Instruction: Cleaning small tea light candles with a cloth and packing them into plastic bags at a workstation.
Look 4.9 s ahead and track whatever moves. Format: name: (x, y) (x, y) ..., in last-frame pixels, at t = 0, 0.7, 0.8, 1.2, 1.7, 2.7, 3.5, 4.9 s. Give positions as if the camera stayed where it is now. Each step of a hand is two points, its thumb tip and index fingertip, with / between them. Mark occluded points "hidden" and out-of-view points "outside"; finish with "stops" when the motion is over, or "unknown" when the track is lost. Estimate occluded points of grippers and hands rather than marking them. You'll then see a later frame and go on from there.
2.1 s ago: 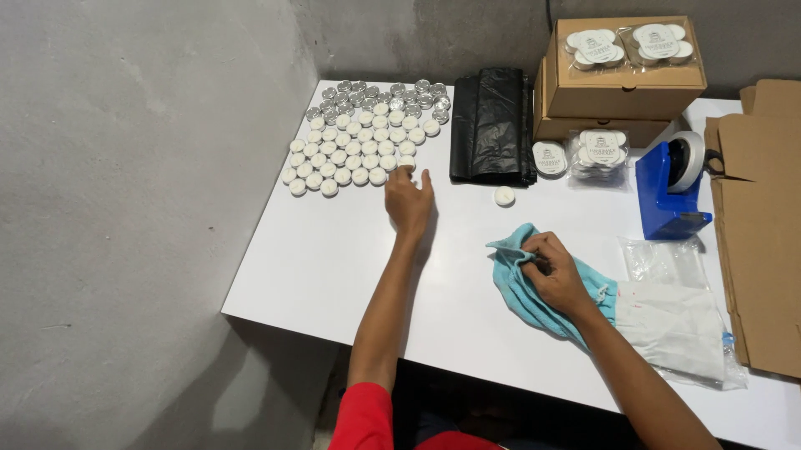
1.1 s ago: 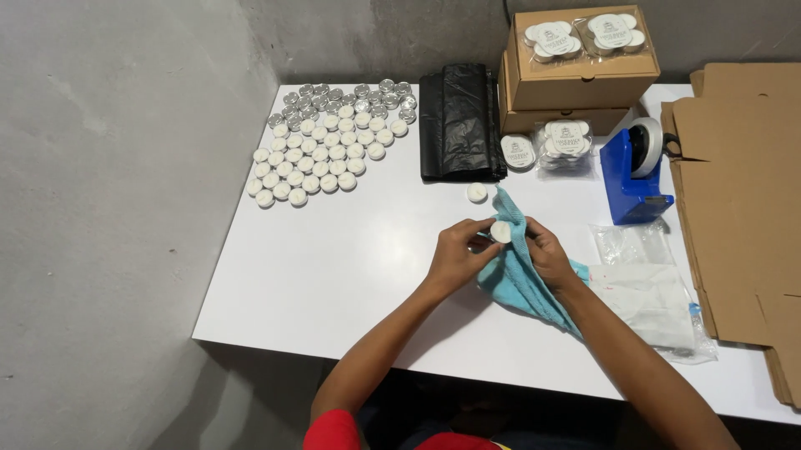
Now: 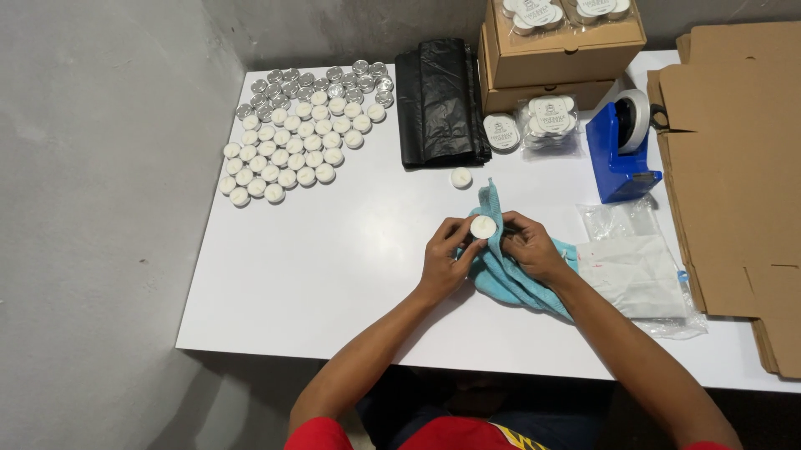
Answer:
right hand: (492, 238)/(488, 224) (500, 236)/(500, 234) (492, 243)/(488, 232) (502, 237)/(499, 235) (494, 240)/(491, 233) (500, 236)/(501, 237) stops

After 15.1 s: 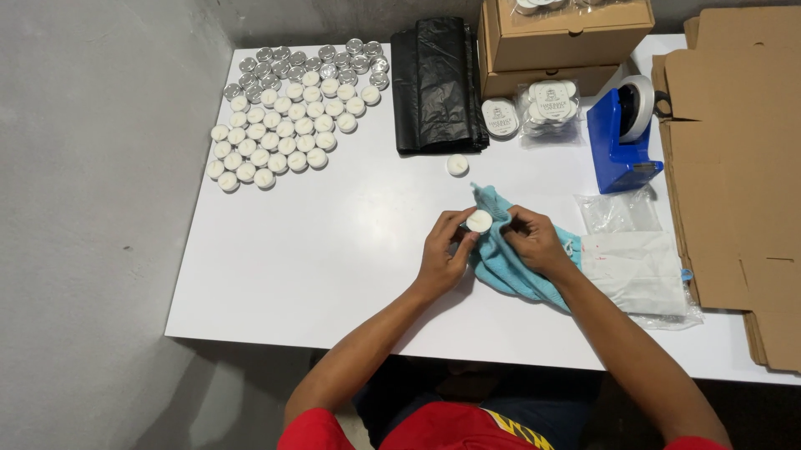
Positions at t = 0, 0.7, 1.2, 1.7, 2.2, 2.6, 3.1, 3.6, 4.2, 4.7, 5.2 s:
white tea light candle: (479, 221) (482, 225) (482, 225) (471, 209) (443, 176) (444, 166) stops
white tea light candle: (347, 122) (347, 122) (347, 122) (347, 122) (347, 122) (347, 122) (347, 122) (347, 122) (366, 135) (490, 208) (480, 217)
left hand: (477, 235)/(477, 209) (480, 235)/(480, 210) (481, 237)/(477, 209) (470, 221)/(462, 193) (446, 185)/(431, 172) (447, 177)/(432, 164) (408, 175)/(396, 163) (363, 131)/(342, 125) (373, 144)/(356, 137) (490, 222)/(481, 193) (480, 231)/(475, 202)
right hand: (496, 234)/(492, 224) (501, 225)/(496, 223) (494, 231)/(487, 215) (505, 221)/(497, 210) (505, 218)/(493, 208) (506, 222)/(495, 213) (502, 218)/(491, 213) (508, 218)/(494, 211) (510, 222)/(496, 209) (500, 216)/(492, 200) (500, 224)/(496, 219)

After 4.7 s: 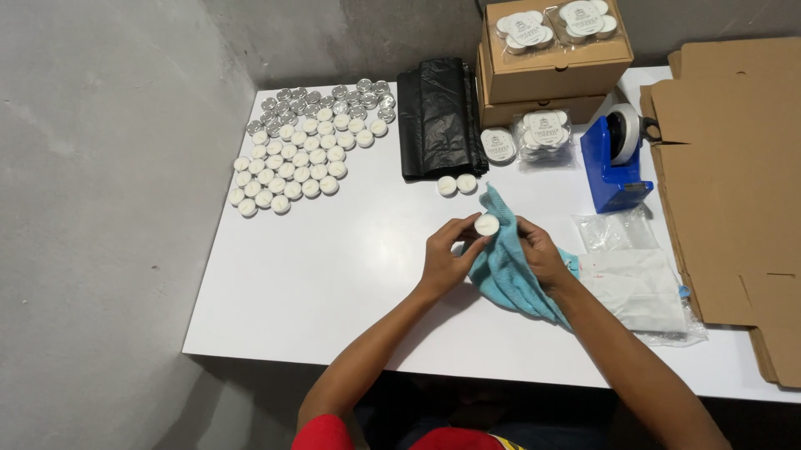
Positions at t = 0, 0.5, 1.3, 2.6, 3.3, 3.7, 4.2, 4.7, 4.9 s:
white tea light candle: (487, 225) (479, 234) (480, 237) (478, 237) (479, 239) (482, 241) (481, 240) (476, 233) (468, 231)
left hand: (490, 239)/(480, 212) (481, 248)/(475, 221) (479, 251)/(475, 223) (481, 250)/(475, 224) (481, 252)/(474, 227) (484, 254)/(477, 228) (486, 254)/(478, 226) (474, 247)/(470, 217) (476, 246)/(463, 222)
right hand: (500, 234)/(492, 220) (501, 243)/(497, 238) (502, 244)/(497, 241) (495, 241)/(487, 231) (496, 243)/(493, 240) (489, 244)/(483, 235) (491, 244)/(488, 235) (490, 246)/(489, 238) (491, 247)/(495, 244)

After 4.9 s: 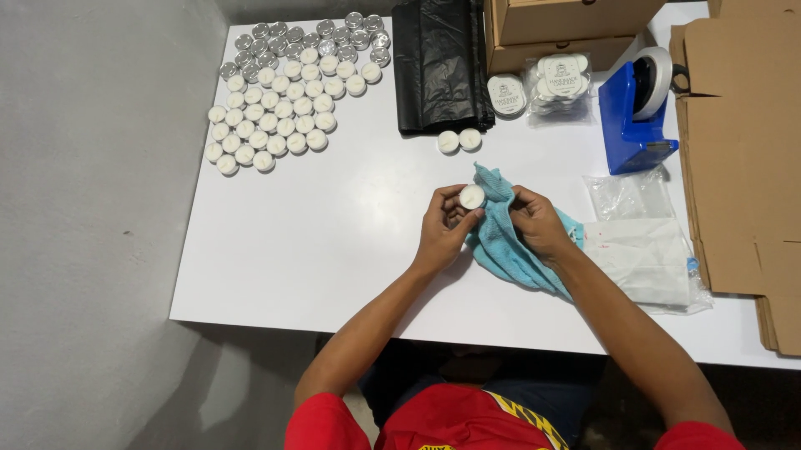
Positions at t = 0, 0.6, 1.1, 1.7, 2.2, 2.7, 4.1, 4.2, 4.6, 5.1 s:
white tea light candle: (472, 196) (482, 195) (486, 199) stops
left hand: (480, 212)/(466, 185) (476, 211)/(473, 184) (476, 210)/(479, 187) (474, 212)/(478, 184) (482, 216)/(477, 181) (484, 215)/(482, 185) (482, 213)/(471, 182) (481, 213)/(477, 185) stops
right hand: (495, 212)/(499, 209) (500, 209)/(498, 197) (492, 210)/(490, 193) (498, 208)/(492, 200) (496, 213)/(498, 199) (489, 217)/(487, 190) (501, 205)/(499, 199) (499, 204)/(500, 195) (491, 213)/(486, 195) (491, 211)/(488, 199)

